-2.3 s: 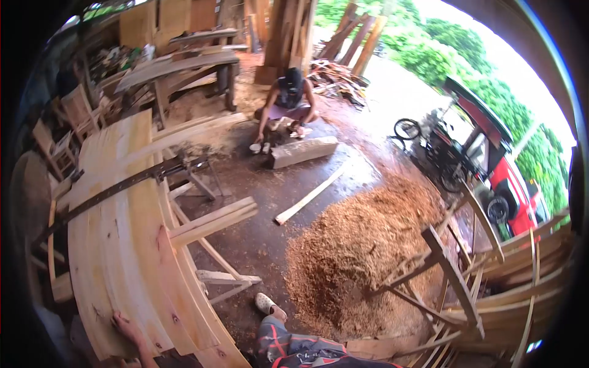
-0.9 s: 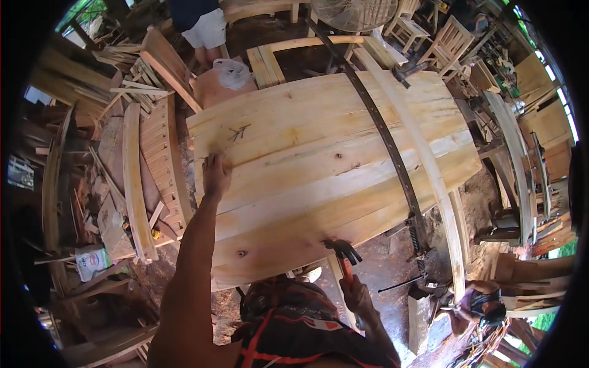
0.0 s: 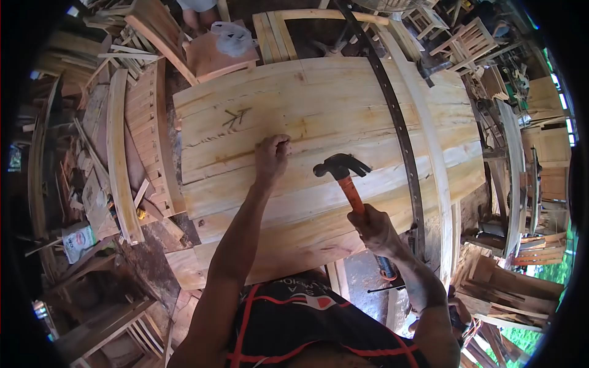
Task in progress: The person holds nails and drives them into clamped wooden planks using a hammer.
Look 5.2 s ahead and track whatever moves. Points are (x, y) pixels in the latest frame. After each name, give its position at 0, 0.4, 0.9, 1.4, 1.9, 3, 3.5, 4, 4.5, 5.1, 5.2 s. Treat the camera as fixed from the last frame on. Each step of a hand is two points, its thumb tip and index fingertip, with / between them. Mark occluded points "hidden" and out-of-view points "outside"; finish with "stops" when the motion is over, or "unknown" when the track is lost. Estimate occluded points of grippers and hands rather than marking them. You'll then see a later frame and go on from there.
claw hammer with orange and black handle: (355, 201) (361, 171) (335, 138) (340, 116) (331, 144) (330, 151) (334, 162) (329, 174) (330, 174) (377, 102) (354, 111)
left hand: (283, 142)/(288, 139) (285, 143)/(288, 139) (285, 146)/(281, 130) (285, 146)/(282, 131) (284, 144)/(283, 131) (253, 144)/(252, 127) stops
right hand: (350, 218)/(356, 217) (360, 186)/(369, 188) (335, 151)/(345, 157) (343, 120)/(346, 135) (329, 145)/(338, 155) (334, 151)/(338, 155) (331, 159)/(337, 169) (330, 182)/(336, 192) (327, 183)/(334, 183) (389, 83)/(376, 106) (346, 112)/(357, 123)

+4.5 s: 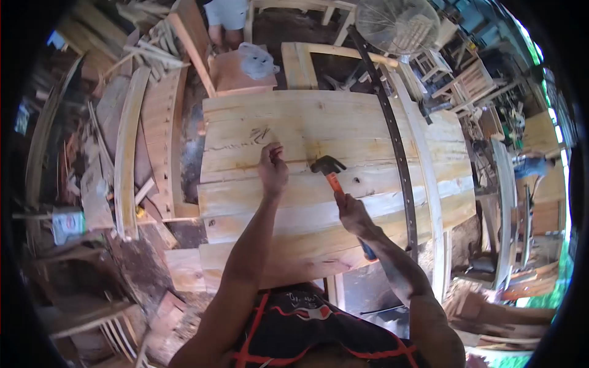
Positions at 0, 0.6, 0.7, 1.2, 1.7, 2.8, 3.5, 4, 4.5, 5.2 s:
claw hammer with orange and black handle: (339, 192) (389, 127) (366, 137) (348, 136) (367, 143) (342, 175) (383, 147) (333, 194) (347, 178) (324, 200)
left hand: (276, 154)/(278, 144) (276, 154)/(278, 145) (276, 153)/(278, 144) (278, 152)/(282, 142) (279, 152)/(282, 143) (275, 153)/(280, 144) (275, 155)/(279, 144) (275, 153)/(279, 143) (275, 152)/(277, 142) (223, 162)/(207, 154)
right hand: (335, 199)/(340, 201) (399, 113)/(387, 131) (360, 136)/(368, 147) (348, 146)/(354, 141) (360, 152)/(370, 154) (341, 189)/(345, 185) (383, 143)/(380, 156) (339, 200)/(346, 201) (344, 187)/(347, 190) (329, 210)/(326, 207)

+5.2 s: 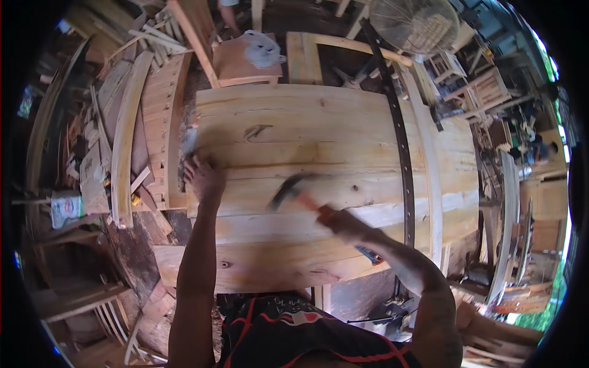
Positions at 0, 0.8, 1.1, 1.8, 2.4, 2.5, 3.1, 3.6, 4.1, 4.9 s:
claw hammer with orange and black handle: (318, 209) (283, 255) (361, 196) (355, 215) (337, 216) (294, 216) (341, 193) (343, 170) (352, 155) (323, 171)
right hand: (321, 220)/(319, 216) (282, 263)/(272, 237) (359, 199)/(365, 184) (345, 215)/(363, 204) (325, 218)/(343, 199) (292, 230)/(297, 203) (343, 207)/(336, 181) (352, 180)/(338, 158) (353, 172)/(347, 156) (318, 156)/(320, 170)

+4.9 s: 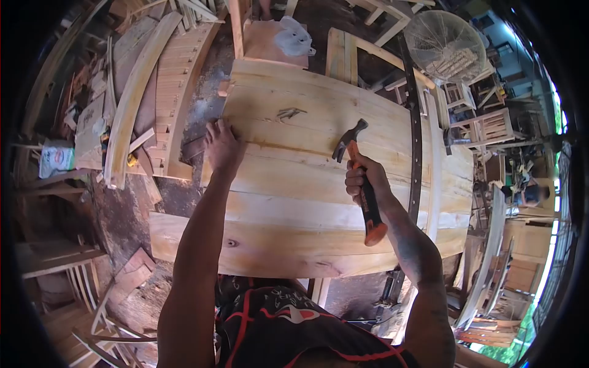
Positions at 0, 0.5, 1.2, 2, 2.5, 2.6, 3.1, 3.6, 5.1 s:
claw hammer with orange and black handle: (357, 166) (331, 168) (332, 174) (309, 199) (340, 160) (333, 163) (328, 182) (363, 160) (396, 170)
right hand: (356, 150)/(355, 164) (331, 148)/(327, 164) (334, 151)/(328, 168) (304, 200)/(298, 207) (339, 143)/(334, 157) (331, 147)/(327, 162) (328, 173)/(322, 185) (360, 163)/(358, 170) (389, 183)/(391, 169)

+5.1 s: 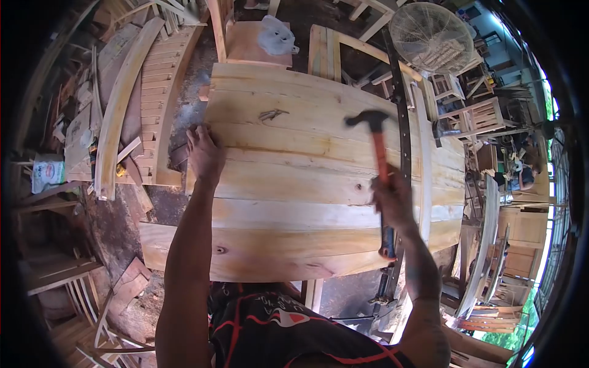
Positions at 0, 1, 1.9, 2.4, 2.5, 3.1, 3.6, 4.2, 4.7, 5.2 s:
claw hammer with orange and black handle: (382, 167) (351, 180) (338, 191) (382, 183) (343, 186) (342, 268) (350, 283) (347, 279) stops
left hand: (211, 133)/(205, 127) (214, 136)/(204, 128) (215, 134)/(205, 125) (259, 124)/(251, 106) (259, 123)/(252, 108) (273, 180)/(270, 176) (304, 204)/(308, 198) (313, 196)/(317, 193) (312, 196)/(316, 191) (311, 196)/(314, 181)
right hand: (375, 181)/(377, 166) (352, 184)/(353, 198) (337, 197)/(347, 197) (365, 189)/(368, 191) (342, 198)/(348, 199) (334, 274)/(335, 273) (350, 288)/(343, 289) (342, 287)/(337, 288) stops

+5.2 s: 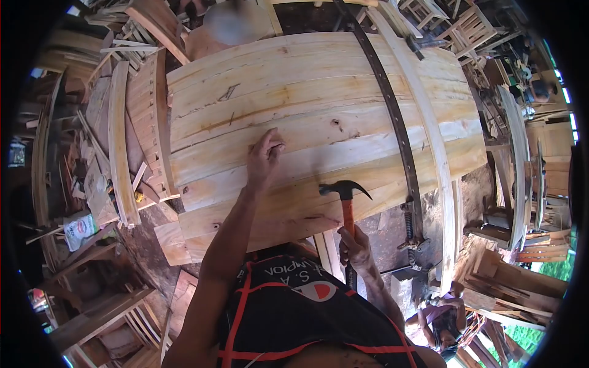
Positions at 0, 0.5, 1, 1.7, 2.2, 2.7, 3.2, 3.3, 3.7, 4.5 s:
claw hammer with orange and black handle: (349, 222) (324, 155) (315, 158) (312, 159) (310, 169) (312, 169) (347, 220) (347, 215) (348, 186) (338, 157)
left hand: (280, 146)/(277, 130) (280, 147)/(271, 124) (281, 149)/(269, 125) (232, 118)/(227, 119) (233, 120)/(228, 122) (221, 123)/(222, 117) (223, 124)/(223, 117) (231, 120)/(230, 112) (243, 120)/(242, 115) (235, 116)/(235, 112)
right hand: (344, 230)/(341, 235) (324, 166)/(327, 156) (318, 168)/(319, 160) (315, 173)/(313, 163) (313, 183)/(310, 171) (318, 186)/(318, 176) (349, 223)/(343, 224) (347, 222)/(341, 225) (344, 210)/(339, 200) (327, 169)/(325, 173)

